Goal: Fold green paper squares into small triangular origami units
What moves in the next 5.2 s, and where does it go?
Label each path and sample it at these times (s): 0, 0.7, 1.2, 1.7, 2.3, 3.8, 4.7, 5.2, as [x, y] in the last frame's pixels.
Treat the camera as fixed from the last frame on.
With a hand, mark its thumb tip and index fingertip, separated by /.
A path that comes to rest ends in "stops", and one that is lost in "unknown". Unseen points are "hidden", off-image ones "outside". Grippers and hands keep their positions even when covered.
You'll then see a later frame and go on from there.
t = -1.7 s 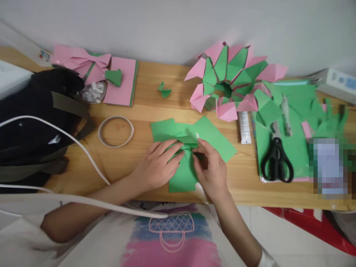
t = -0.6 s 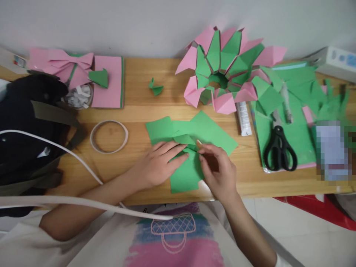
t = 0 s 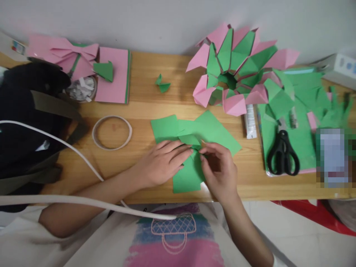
small white tape strip: [202, 142] [196, 151] [193, 150] [193, 148] [193, 148] hidden hidden hidden
right hand: [203, 158]/[204, 145] [205, 160]/[201, 153] [200, 159]/[196, 152] [198, 159]/[196, 150] [198, 161]/[196, 150] [201, 162]/[194, 150] [209, 156]/[206, 149] [205, 160]/[200, 152]

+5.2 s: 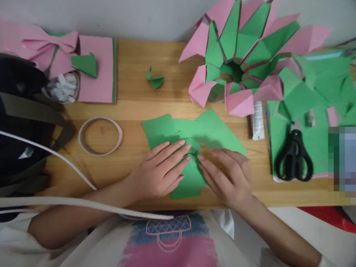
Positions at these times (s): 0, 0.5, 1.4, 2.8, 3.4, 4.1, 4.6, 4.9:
folded green paper unit: [192, 151] [191, 146] [184, 157] hidden hidden hidden hidden hidden
left hand: [183, 173]/[188, 159] [184, 176]/[188, 154] [167, 150]/[176, 151] unknown
right hand: [204, 165]/[198, 158] [192, 170]/[193, 150] [195, 157]/[194, 151] unknown

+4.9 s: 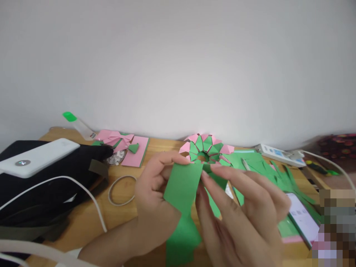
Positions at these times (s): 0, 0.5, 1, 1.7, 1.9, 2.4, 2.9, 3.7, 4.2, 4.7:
folded green paper unit: [188, 184] [189, 187] [188, 187] [191, 188] [194, 192] [195, 194] [195, 188] [196, 187] [189, 178] [192, 181]
left hand: [193, 169]/[186, 167] [198, 179]/[193, 171] [201, 179]/[191, 170] [199, 179]/[193, 172] [202, 192]/[198, 178] [202, 193]/[200, 178] [202, 178]/[200, 169] [197, 182]/[205, 169] [197, 165]/[194, 163] [200, 171]/[197, 161]
right hand: [202, 183]/[200, 175] [202, 187]/[204, 181] [204, 187]/[205, 180] [210, 183]/[211, 179] [212, 183]/[211, 184] [211, 187]/[210, 188] [217, 179]/[218, 182] [216, 173]/[213, 179] [210, 175]/[207, 178] [211, 173]/[207, 178]

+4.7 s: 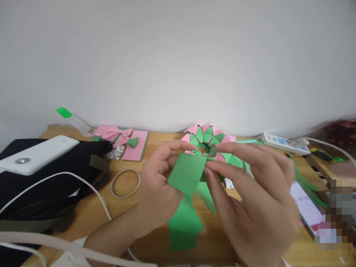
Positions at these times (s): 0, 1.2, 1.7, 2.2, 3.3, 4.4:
folded green paper unit: [191, 172] [187, 166] [190, 171] [190, 169] [109, 145] [101, 186]
small white tape strip: hidden [198, 167] hidden hidden [170, 146] hidden
left hand: [199, 162]/[196, 152] [197, 157]/[189, 143] [198, 160]/[193, 146] [199, 161]/[194, 147] [110, 135]/[106, 127] [105, 181]/[105, 174]
right hand: [212, 164]/[207, 169] [208, 169]/[205, 172] [205, 169]/[205, 170] [206, 175]/[208, 178] [173, 142]/[171, 144] unknown

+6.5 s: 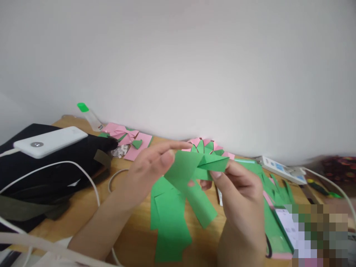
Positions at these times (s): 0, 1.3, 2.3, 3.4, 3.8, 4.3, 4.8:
folded green paper unit: [195, 165] [193, 167] [191, 171] [192, 164] [193, 165] [197, 172] [195, 173]
left hand: [182, 155]/[193, 149] [191, 159]/[186, 175] [189, 154]/[185, 167] [194, 165]/[190, 154] [193, 165]/[194, 169] [191, 168]/[201, 167] [193, 174]/[196, 166]
right hand: [210, 167]/[205, 179] [197, 163]/[196, 177] [193, 171]/[193, 165] [204, 163]/[203, 171] [201, 166]/[201, 162] [207, 167]/[208, 162] [204, 170]/[201, 162]

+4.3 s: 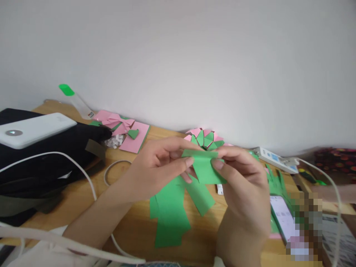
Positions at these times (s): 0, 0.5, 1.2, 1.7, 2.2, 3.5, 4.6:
folded green paper unit: [203, 165] [201, 166] [196, 167] [194, 161] [201, 149] [203, 169] [206, 173]
left hand: [197, 161]/[209, 159] [198, 166]/[202, 158] [194, 158]/[193, 165] [204, 169]/[201, 165] [195, 152]/[191, 143] [194, 160]/[198, 161] [191, 162]/[197, 163]
right hand: [213, 159]/[216, 154] [210, 163]/[209, 154] [201, 155]/[200, 160] [203, 153]/[203, 161] [205, 156]/[207, 163] [205, 178]/[202, 169] [222, 177]/[211, 184]

